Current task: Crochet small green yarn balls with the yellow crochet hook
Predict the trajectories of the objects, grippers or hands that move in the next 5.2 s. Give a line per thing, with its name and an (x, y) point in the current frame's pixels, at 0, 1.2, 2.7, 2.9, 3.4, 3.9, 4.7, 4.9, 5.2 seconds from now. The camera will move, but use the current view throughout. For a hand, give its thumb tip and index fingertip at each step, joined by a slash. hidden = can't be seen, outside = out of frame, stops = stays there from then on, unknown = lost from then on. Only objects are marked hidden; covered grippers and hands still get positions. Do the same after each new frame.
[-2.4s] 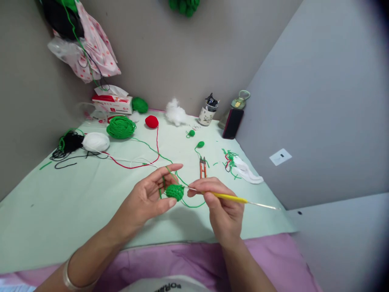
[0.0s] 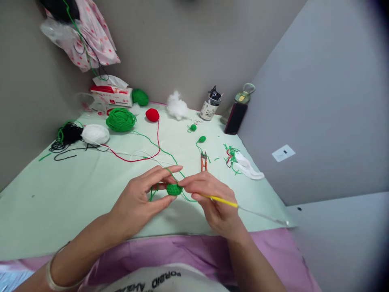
yellow-handled crochet hook: (225, 202) (219, 179) (193, 235) (198, 240) (202, 233) (221, 187) (209, 183) (212, 184) (212, 181)
small green crochet piece: (174, 190) (173, 198) (175, 186) (175, 191) (176, 189) (171, 191) (166, 201) (166, 199) (169, 196)
left hand: (173, 193)/(184, 171) (168, 193)/(190, 176) (178, 192)/(176, 165) (177, 194)/(176, 167) (178, 191)/(176, 167) (173, 196)/(181, 169) (163, 209)/(180, 187) (163, 201)/(185, 182) (168, 195)/(185, 179)
right hand: (193, 194)/(182, 193) (209, 179)/(200, 184) (182, 200)/(170, 200) (183, 203)/(171, 204) (186, 199)/(174, 195) (199, 186)/(190, 185) (200, 184)/(193, 188) (201, 185)/(193, 188) (202, 181)/(195, 186)

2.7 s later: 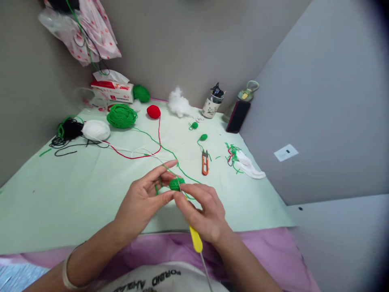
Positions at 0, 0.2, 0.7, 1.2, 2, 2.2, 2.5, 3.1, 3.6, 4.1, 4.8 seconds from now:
yellow-handled crochet hook: (194, 234) (200, 238) (205, 232) (224, 186) (213, 182) (215, 182) (215, 179) (215, 186) (202, 176) (199, 179) (201, 176)
small green crochet piece: (176, 184) (177, 189) (177, 187) (173, 189) (167, 198) (168, 196) (171, 194) (179, 189) (173, 190) (171, 187) (173, 194)
left hand: (180, 190)/(178, 163) (179, 192)/(178, 165) (180, 189)/(178, 164) (175, 194)/(183, 166) (164, 207)/(182, 185) (165, 199)/(187, 180) (170, 193)/(187, 177) (183, 195)/(183, 166) (178, 195)/(180, 170) (175, 191)/(176, 167) (172, 183)/(175, 170)
right hand: (184, 198)/(172, 197) (184, 201)/(173, 202) (188, 197)/(176, 193) (201, 184)/(193, 183) (203, 182)/(195, 187) (203, 183)/(196, 186) (205, 179)/(197, 184) (193, 183)/(185, 183) (188, 176)/(181, 179) (186, 180)/(182, 180) (186, 181)/(181, 181)

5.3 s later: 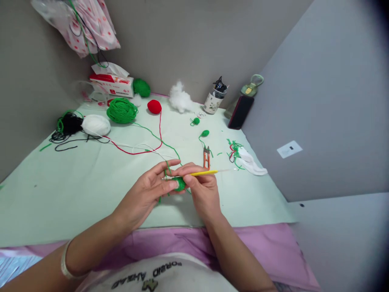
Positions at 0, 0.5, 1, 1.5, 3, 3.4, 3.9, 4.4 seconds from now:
yellow-handled crochet hook: (202, 173) (202, 175) (203, 172) (204, 169) (223, 195) (215, 217) (219, 213) (214, 210)
left hand: (182, 180)/(181, 162) (181, 179)/(181, 163) (180, 173)/(176, 153) (181, 182)/(171, 151) (178, 188)/(172, 143) (180, 185)/(171, 150) (182, 185)/(176, 154) (184, 186)/(167, 151)
right hand: (184, 176)/(180, 175) (181, 177)/(177, 176) (186, 170)/(181, 171) (192, 165)/(186, 165) (193, 190)/(181, 189) (189, 193)/(183, 189) (193, 191)/(186, 189) (189, 190)/(184, 185)

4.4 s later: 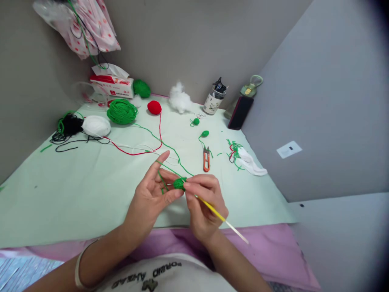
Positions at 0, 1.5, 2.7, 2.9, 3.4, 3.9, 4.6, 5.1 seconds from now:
yellow-handled crochet hook: (213, 210) (221, 177) (224, 177) (228, 181) (225, 183) (225, 182) (226, 208) (223, 187)
small green crochet piece: (179, 184) (175, 190) (175, 189) (175, 188) (175, 188) (175, 188) (175, 187) (177, 180)
left hand: (184, 186)/(167, 152) (175, 188)/(185, 162) (174, 184)/(181, 179) (173, 182)/(181, 178) (173, 181)/(180, 179) (173, 181)/(181, 180) (174, 182)/(181, 181) (178, 174)/(187, 170)
right hand: (189, 190)/(183, 185) (212, 176)/(205, 178) (210, 173)/(201, 174) (214, 177)/(205, 177) (209, 180)/(201, 179) (209, 180)/(200, 178) (199, 192)/(191, 187) (200, 178)/(193, 174)

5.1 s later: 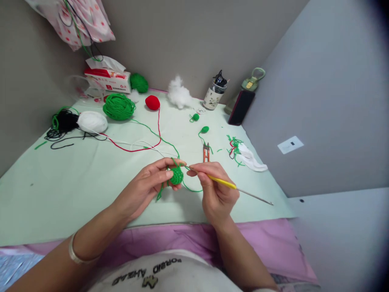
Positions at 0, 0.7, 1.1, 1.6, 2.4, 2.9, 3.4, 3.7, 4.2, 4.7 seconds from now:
yellow-handled crochet hook: (224, 182) (236, 173) (228, 180) (225, 191) (232, 167) (229, 176) (230, 180) (235, 182) (229, 182) (216, 183)
small green crochet piece: (176, 176) (173, 180) (174, 181) (174, 180) (176, 184) (175, 183) (175, 183) (175, 183) (176, 184) (178, 188)
left hand: (176, 170)/(186, 166) (173, 173)/(180, 170) (174, 174)/(179, 173) (174, 176)/(178, 173) (175, 178)/(182, 173) (175, 177)/(181, 173) (175, 178)/(180, 173) (174, 177)/(180, 172) (175, 178)/(181, 174) (180, 190)/(180, 149)
right hand: (199, 174)/(192, 169) (220, 167)/(210, 168) (207, 174)/(199, 173) (199, 182)/(191, 177) (216, 162)/(207, 164) (208, 172)/(200, 172) (207, 175)/(200, 173) (211, 176)/(202, 174) (206, 177)/(199, 175) (192, 181)/(185, 179)

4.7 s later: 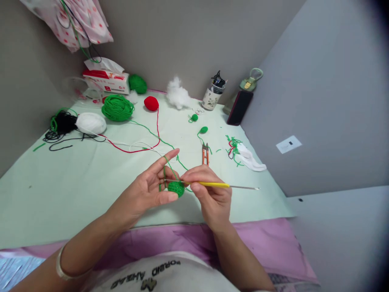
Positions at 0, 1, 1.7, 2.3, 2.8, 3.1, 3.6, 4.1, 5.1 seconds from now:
yellow-handled crochet hook: (213, 184) (216, 169) (200, 224) (219, 175) (216, 172) (216, 176) (210, 174) (214, 168) (191, 228)
left hand: (178, 192)/(178, 151) (178, 192)/(180, 155) (179, 184)/(174, 154) (176, 190)/(178, 156) (170, 183)/(180, 161) (178, 191)/(183, 163) (182, 190)/(179, 159) (180, 192)/(183, 164) (177, 182)/(174, 160)
right hand: (190, 183)/(182, 181) (202, 173)/(192, 176) (183, 192)/(170, 191) (204, 175)/(197, 176) (204, 171)/(196, 175) (199, 176)/(190, 178) (196, 173)/(188, 175) (204, 171)/(193, 177) (179, 196)/(166, 194)

